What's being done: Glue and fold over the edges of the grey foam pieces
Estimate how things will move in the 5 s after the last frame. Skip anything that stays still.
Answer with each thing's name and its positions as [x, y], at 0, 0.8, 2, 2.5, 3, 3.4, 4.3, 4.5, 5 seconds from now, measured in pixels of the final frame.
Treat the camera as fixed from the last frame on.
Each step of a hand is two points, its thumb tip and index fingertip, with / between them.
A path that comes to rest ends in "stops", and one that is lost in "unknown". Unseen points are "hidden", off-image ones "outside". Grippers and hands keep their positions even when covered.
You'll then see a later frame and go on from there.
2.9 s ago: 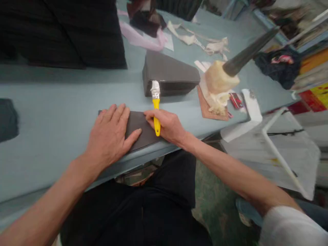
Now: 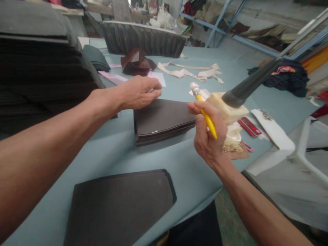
yellow-handled glue brush: [203, 111] [187, 107] [238, 108] [180, 114] [179, 109] [207, 99] [221, 92] [222, 91] [228, 86]
left hand: [159, 90]/[157, 93] [174, 101]/[166, 102] [157, 115]/[160, 114] [161, 118]/[160, 117] [160, 117]/[162, 115] [156, 115]/[160, 113] stops
right hand: [197, 118]/[193, 105] [178, 118]/[173, 105] [234, 104]/[215, 98] [165, 110]/[163, 121] [158, 115]/[167, 126] [184, 103]/[195, 116] [201, 98]/[207, 105] [202, 93]/[212, 102] [212, 86]/[232, 96]

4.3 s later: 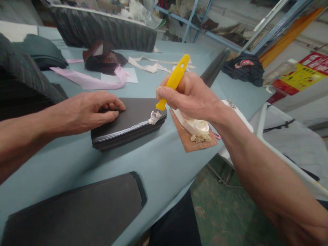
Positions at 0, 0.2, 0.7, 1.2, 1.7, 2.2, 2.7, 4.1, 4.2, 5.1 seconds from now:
yellow-handled glue brush: [170, 87] [174, 86] [183, 80] [165, 72] [115, 51] [91, 67] [92, 66] [160, 73] [165, 74] [228, 73]
left hand: [120, 115]/[123, 112] [120, 114]/[123, 112] [119, 115]/[123, 112] [117, 113]/[125, 113] [124, 130]/[125, 132] [126, 127]/[126, 136] [127, 126]/[127, 132] [126, 124]/[124, 116] [127, 122]/[124, 116] [113, 112]/[122, 110]
right hand: [147, 95]/[163, 102] [154, 89]/[170, 98] [170, 81]/[187, 91] [140, 61]/[156, 89] [91, 30]/[115, 68] [61, 53]/[93, 81] [62, 59]/[101, 84] [146, 72]/[160, 86] [152, 74]/[163, 87] [210, 57]/[196, 87]

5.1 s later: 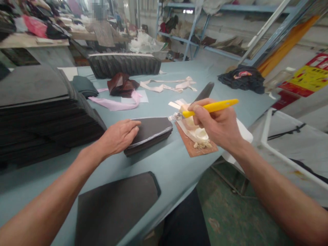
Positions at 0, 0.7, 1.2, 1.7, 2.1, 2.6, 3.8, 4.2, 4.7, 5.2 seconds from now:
yellow-handled glue brush: [203, 110] hidden hidden hidden outside outside outside outside [122, 208] [164, 187]
dark blue-grey foam piece: hidden outside outside outside outside outside outside outside outside [112, 219]
left hand: [137, 128]/[141, 126] [32, 245]/[44, 241] outside outside outside outside outside outside outside unknown

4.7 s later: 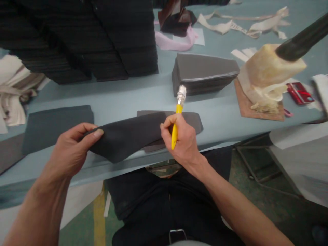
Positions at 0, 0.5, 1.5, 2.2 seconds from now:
yellow-handled glue brush: [178, 118] [220, 114] [219, 110] [214, 115]
dark blue-grey foam piece: [129, 137] [166, 124] [170, 128] [166, 127]
right hand: [166, 127]/[165, 129] [200, 118]/[208, 120] [200, 118]/[204, 118] [198, 120]/[201, 120]

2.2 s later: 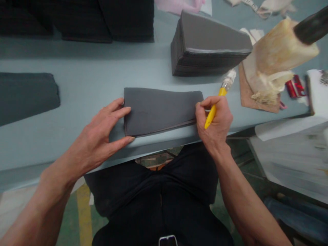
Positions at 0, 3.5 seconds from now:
yellow-handled glue brush: [220, 99] [258, 91]
dark blue-grey foam piece: [161, 111] [153, 115]
left hand: [131, 138]/[132, 109] [171, 47]/[166, 24]
right hand: [200, 105]/[202, 106] [234, 93]/[240, 92]

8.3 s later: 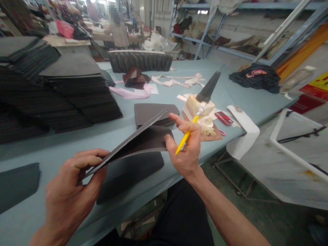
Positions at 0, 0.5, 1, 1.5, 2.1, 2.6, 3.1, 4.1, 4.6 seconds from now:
yellow-handled glue brush: [190, 130] [182, 126] [171, 113] [171, 116] [169, 119] stops
thin bunch of grey foam pieces: [131, 141] [136, 124] [144, 111] [142, 112] [143, 114] [141, 115] stops
left hand: [102, 160]/[99, 163] [111, 140]/[109, 141] [128, 121]/[130, 119] [128, 125]/[130, 124] [124, 116]/[114, 108] [126, 111]/[121, 114] [119, 106]/[115, 109] [119, 120]/[117, 123] [128, 132]/[131, 127]
right hand: [166, 136]/[177, 132] [154, 143]/[165, 137] [157, 119]/[160, 117] [159, 123]/[161, 122] [156, 126]/[159, 124] stops

